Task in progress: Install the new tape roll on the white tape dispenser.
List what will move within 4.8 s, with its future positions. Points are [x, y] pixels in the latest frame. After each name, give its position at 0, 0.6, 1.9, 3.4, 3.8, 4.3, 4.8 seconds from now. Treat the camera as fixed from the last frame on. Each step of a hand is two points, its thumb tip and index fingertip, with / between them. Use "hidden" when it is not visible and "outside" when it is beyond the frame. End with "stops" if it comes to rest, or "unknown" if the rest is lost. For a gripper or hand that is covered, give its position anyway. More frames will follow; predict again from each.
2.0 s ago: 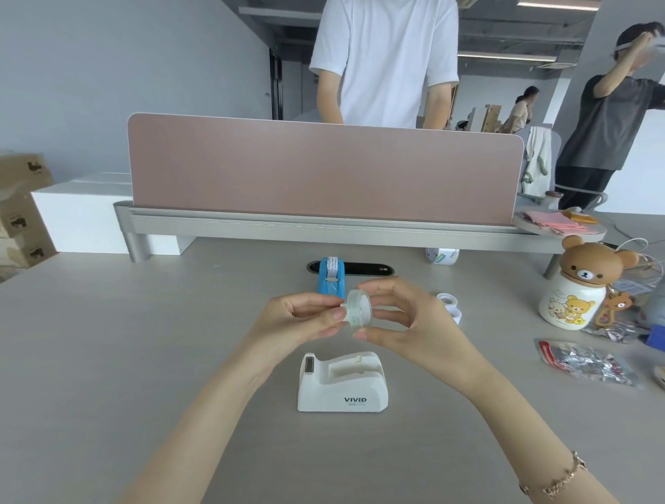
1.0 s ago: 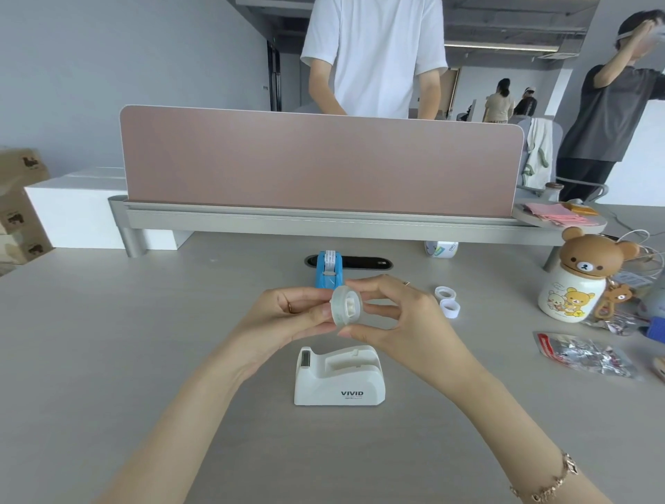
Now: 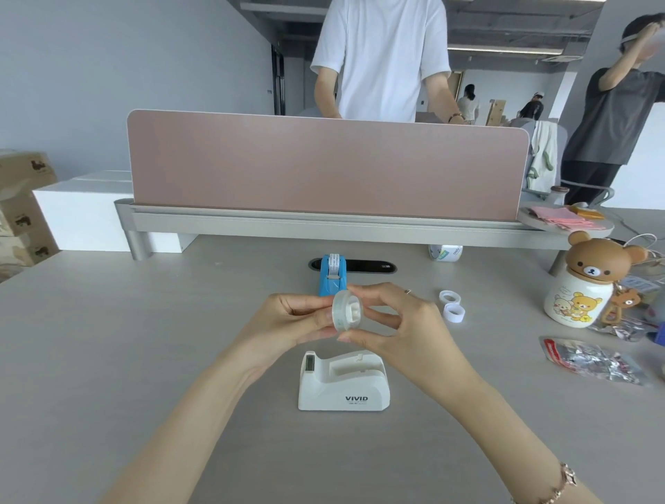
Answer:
clear tape roll with white hub: [347, 311] [354, 305] [353, 312] [355, 327] [352, 328] [360, 326] [354, 327]
left hand: [339, 312]/[350, 301] [341, 307]/[344, 295] [337, 316]/[344, 294] [328, 315]/[338, 311] [320, 320]/[331, 317] [318, 305]/[327, 300] [332, 308]/[342, 310]
right hand: [340, 337]/[342, 290] [346, 327]/[352, 284] [367, 309]/[356, 294] [364, 315]/[349, 312] [349, 330]/[347, 312] [362, 325]/[364, 288] [354, 327]/[355, 288]

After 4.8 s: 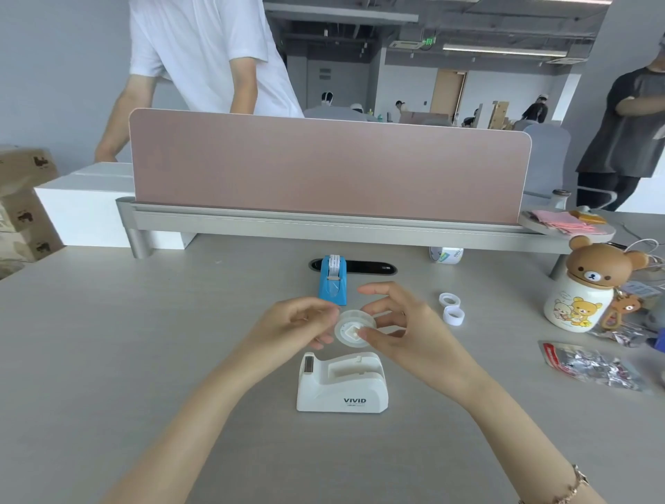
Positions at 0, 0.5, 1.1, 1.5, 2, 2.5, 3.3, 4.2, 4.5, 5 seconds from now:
clear tape roll with white hub: [354, 328] [360, 324] [361, 322] [363, 323] [369, 336] [361, 358] [360, 367] stops
left hand: [333, 309]/[342, 312] [328, 316]/[335, 309] [337, 322]/[337, 315] [327, 316]/[328, 312] [301, 322]/[303, 316] [292, 349]/[293, 343] [291, 351]/[292, 347] [299, 369]/[298, 368] [299, 374]/[301, 369] [305, 374]/[303, 377]
right hand: [354, 329]/[355, 289] [361, 323]/[355, 300] [360, 315]/[357, 310] [352, 330]/[353, 312] [365, 340]/[367, 326] [358, 357]/[351, 350] [365, 360]/[346, 360] [369, 359]/[363, 358] [369, 358]/[364, 357] [365, 363]/[351, 329]

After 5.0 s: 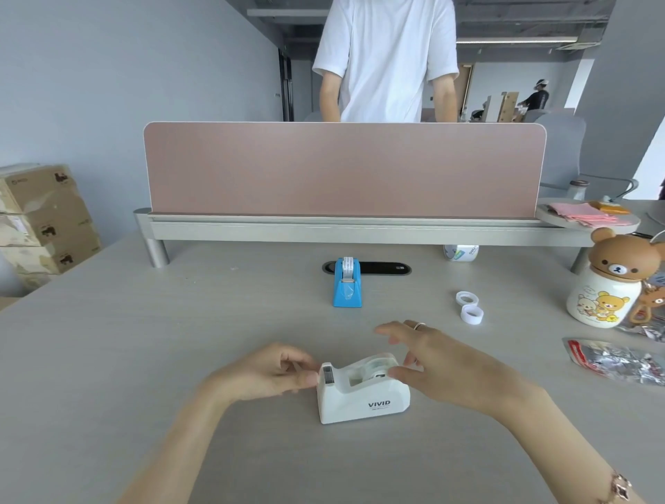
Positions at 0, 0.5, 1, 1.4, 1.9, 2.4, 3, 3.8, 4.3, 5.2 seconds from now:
clear tape roll with white hub: [378, 369] [379, 357] [369, 346] [365, 344] [364, 344] [366, 346] [359, 348] [303, 308] [308, 280] [319, 267]
white tape dispenser: [362, 393] [364, 389] [362, 381] [360, 380] [361, 379] [363, 380] [356, 381] [301, 332] [306, 299] [317, 285]
left hand: [325, 378]/[322, 381] [352, 409]/[346, 386] [367, 418]/[371, 369] [366, 419]/[367, 344] [365, 418]/[366, 344] [370, 418]/[367, 350] [346, 418]/[353, 358] [300, 364]/[303, 324] [303, 326]/[308, 294] [315, 311]/[312, 278]
right hand: [385, 366]/[368, 332] [393, 371]/[383, 342] [391, 353]/[391, 344] [366, 350]/[366, 330] [361, 355]/[362, 329] [363, 357]/[363, 328] [367, 401]/[357, 374] [309, 355]/[316, 325] [314, 317]/[317, 309] [353, 308]/[365, 281]

